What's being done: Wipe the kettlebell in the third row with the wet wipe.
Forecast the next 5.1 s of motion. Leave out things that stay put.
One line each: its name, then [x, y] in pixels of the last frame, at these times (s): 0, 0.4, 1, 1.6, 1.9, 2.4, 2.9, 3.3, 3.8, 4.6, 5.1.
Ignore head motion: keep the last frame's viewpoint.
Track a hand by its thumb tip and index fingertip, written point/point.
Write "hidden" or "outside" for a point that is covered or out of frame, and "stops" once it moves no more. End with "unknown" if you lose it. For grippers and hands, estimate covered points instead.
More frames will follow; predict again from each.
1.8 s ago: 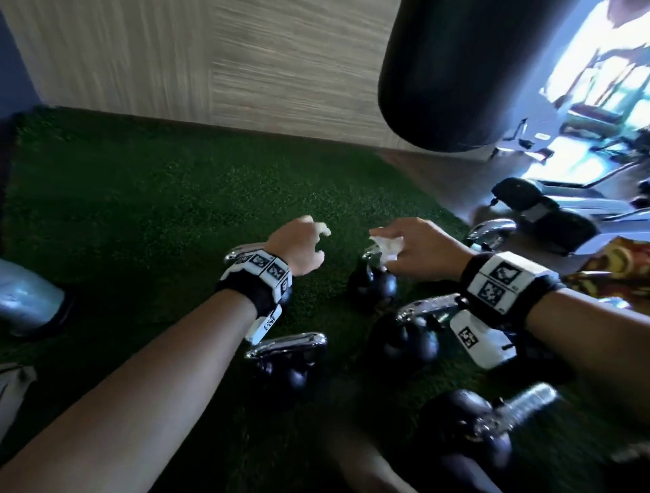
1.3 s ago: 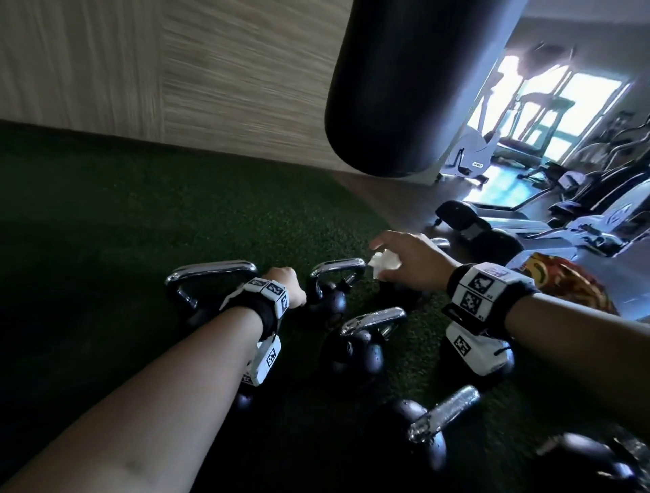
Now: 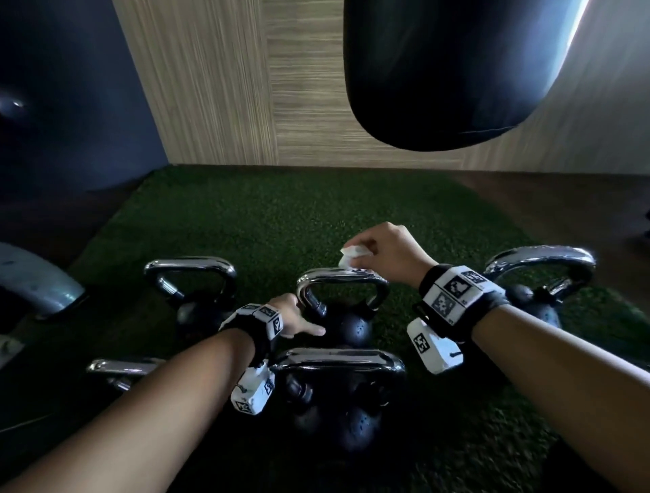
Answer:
white wet wipe: [353, 255] [351, 268] [389, 279] [386, 304] [394, 313] [339, 256] [332, 256] [332, 270] [302, 278] [309, 307] [313, 291]
left hand: [327, 330]/[296, 309] [338, 331]/[306, 312] [331, 330]/[308, 306] [306, 333]/[300, 321] [304, 252]/[309, 249] [346, 238]/[345, 255] [333, 247]/[336, 243] [337, 265]/[342, 260] [298, 278]/[307, 267] [312, 313]/[313, 301] [322, 284]/[304, 290]
right hand: [352, 261]/[347, 248] [353, 270]/[348, 271] [397, 283]/[389, 278] [382, 317]/[386, 310] [396, 325]/[393, 319] [345, 264]/[356, 231] [382, 299]/[381, 274] [355, 319]/[361, 306] [356, 315]/[360, 303] [365, 318]/[367, 304] [386, 340]/[379, 329]

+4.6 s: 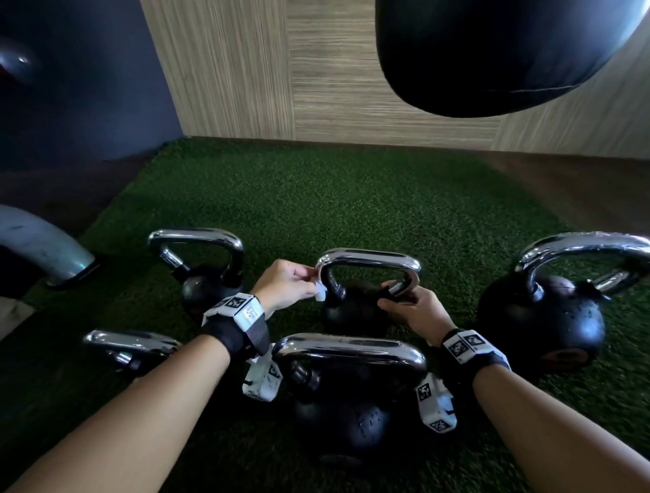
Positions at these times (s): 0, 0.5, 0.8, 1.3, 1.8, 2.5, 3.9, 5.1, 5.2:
white wet wipe: [320, 289] [326, 272] [342, 260] [342, 255] [348, 234] [348, 268] [353, 210] [363, 264] [365, 249]
left hand: [323, 296]/[325, 283] [336, 266]/[316, 271] [343, 253]/[342, 252] [349, 256]/[347, 248] [348, 241]/[352, 234] [346, 267]/[346, 260] [353, 202]/[347, 202] [371, 332]/[368, 316] [363, 326]/[363, 323]
right hand: [380, 304]/[383, 289] [402, 329]/[395, 317] [371, 316]/[363, 306] [358, 300]/[366, 285] [359, 299]/[367, 287] [359, 301]/[366, 289] [358, 225]/[357, 195] [361, 262]/[364, 263] [365, 246]/[365, 251]

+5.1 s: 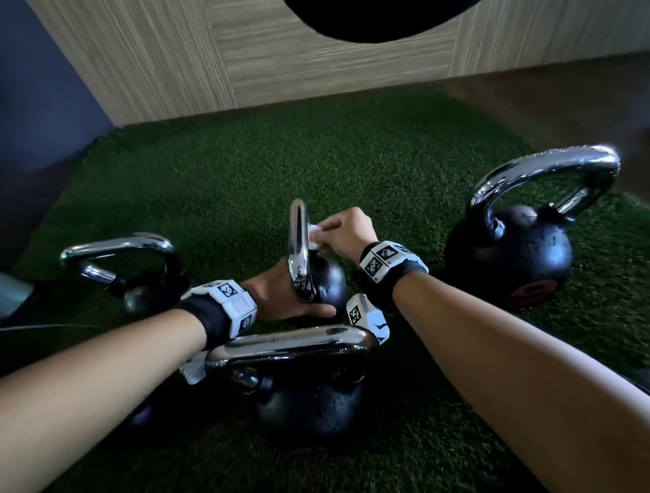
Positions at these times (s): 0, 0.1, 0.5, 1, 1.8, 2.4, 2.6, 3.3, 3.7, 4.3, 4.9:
white wet wipe: [314, 236] [312, 219] [312, 210] [295, 224] [305, 261] [302, 279] [302, 267] [308, 228] [310, 218] [325, 219] [333, 219]
left hand: [331, 308]/[325, 292] [323, 302]/[320, 301] [334, 307]/[331, 292] [321, 294]/[317, 273] [318, 298]/[325, 276] [315, 309]/[308, 303] [316, 310]/[315, 295] [320, 314]/[316, 272] [322, 310]/[314, 278] [318, 317]/[314, 282] [307, 272]/[278, 254]
right hand: [311, 234]/[314, 234] [310, 216]/[313, 221] [316, 209]/[309, 203] [299, 220]/[292, 209] [304, 261]/[300, 257] [299, 275]/[294, 278] [302, 269]/[295, 263] [303, 237]/[314, 225] [310, 218]/[316, 215] [332, 220]/[331, 213] [308, 221]/[298, 219]

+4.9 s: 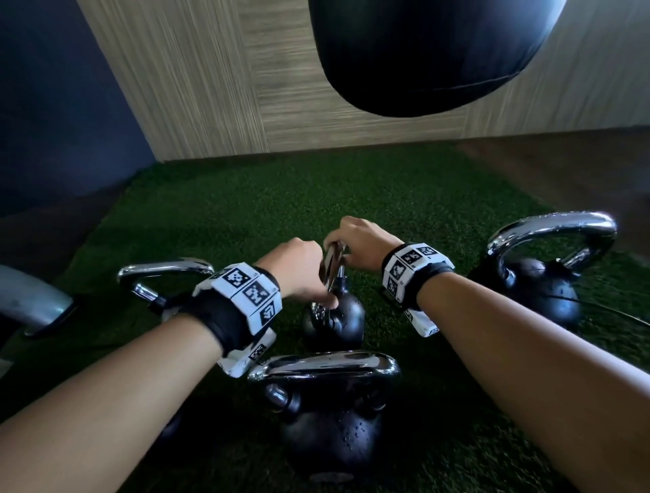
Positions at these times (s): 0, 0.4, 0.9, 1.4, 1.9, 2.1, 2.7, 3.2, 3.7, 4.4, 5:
white wet wipe: [358, 258] [364, 258] [369, 259] [364, 314] [315, 356] [338, 354] [396, 358] [408, 379] [416, 371] [271, 316] [311, 364]
small black kettlebell with chrome handle: [334, 305] [334, 303] [333, 304] [321, 312] stops
left hand: [336, 304]/[312, 285] [293, 270]/[322, 254] [289, 266]/[306, 245] [275, 462]/[280, 412] [320, 448]/[295, 394] [318, 445]/[297, 394] [318, 443]/[294, 394] [317, 445]/[295, 398] [308, 459]/[295, 415] [260, 294]/[290, 301] [306, 353]/[315, 330]
right hand: [337, 258]/[328, 256] [364, 271]/[366, 268] [369, 275]/[365, 265] [355, 326]/[351, 316] [310, 364]/[308, 353] [335, 356]/[333, 355] [394, 368]/[388, 354] [411, 390]/[411, 380] [416, 380]/[414, 366] [283, 319]/[295, 302] [381, 432]/[372, 390]

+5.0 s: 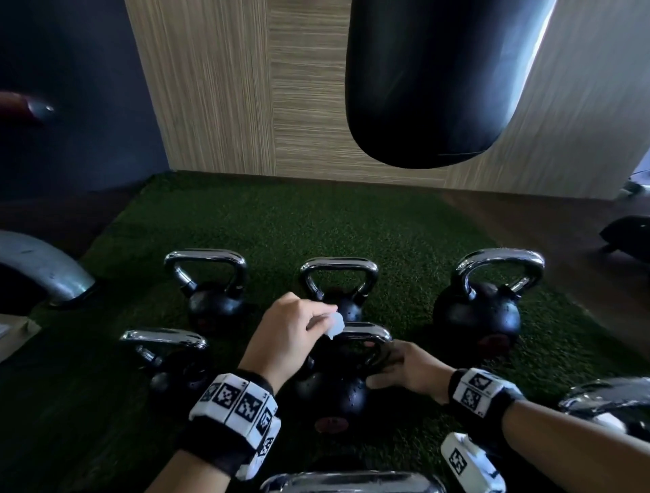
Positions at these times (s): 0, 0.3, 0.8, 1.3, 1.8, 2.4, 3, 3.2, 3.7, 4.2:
white wet wipe: [334, 324] [329, 331] [278, 340] [284, 365] [287, 341] [312, 326] [312, 316] [317, 305] [326, 326] [336, 385]
medium black kettlebell with chrome handle: [336, 379] [336, 379] [336, 379] [335, 377] [336, 369] [329, 367] stops
left hand: [332, 316]/[338, 302] [325, 325]/[321, 341] [283, 334]/[286, 327] [282, 368]/[289, 358] [300, 342]/[294, 344] [310, 328]/[312, 324] [312, 315]/[313, 308] [314, 308]/[313, 301] [324, 332]/[319, 324] [336, 391]/[329, 382]
right hand: [372, 391]/[367, 362] [348, 381]/[350, 355] [350, 382]/[350, 356] [349, 381]/[351, 355] [366, 405]/[384, 395] [349, 366]/[342, 344] [322, 377]/[327, 339] [323, 376]/[328, 339] [323, 376]/[327, 343] [333, 376]/[334, 348]

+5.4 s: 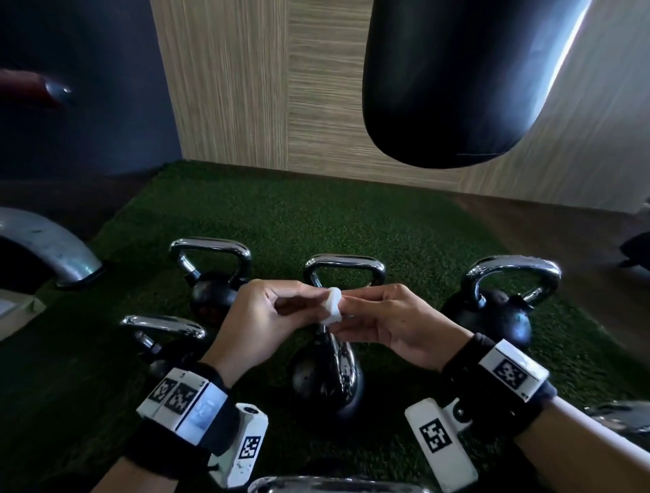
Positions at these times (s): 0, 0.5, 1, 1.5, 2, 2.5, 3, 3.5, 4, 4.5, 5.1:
white wet wipe: [332, 306] [362, 300] [343, 321] [342, 311] [341, 301] [339, 323] [331, 374] [333, 372] [335, 369] [318, 324] [344, 307]
medium black kettlebell with chrome handle: [327, 368] [327, 368] [337, 361] [335, 361] [333, 353] [331, 352] [331, 353] [330, 363] stops
left hand: [329, 315]/[329, 294] [301, 363]/[309, 304] [347, 411]/[326, 320] [335, 409]/[334, 325] [335, 397]/[334, 337] [333, 393]/[333, 335] [332, 396]/[330, 341] [329, 408]/[337, 345] [329, 409]/[333, 370] [332, 408]/[336, 341] [330, 408]/[330, 328]
right hand: [343, 306]/[327, 302] [363, 299]/[362, 298] [338, 327]/[340, 321] [336, 319]/[338, 304] [350, 307]/[345, 292] [343, 329]/[343, 316] [332, 380]/[340, 367] [328, 374]/[325, 376] [329, 369]/[317, 366] [333, 336]/[320, 323] [337, 311]/[346, 305]

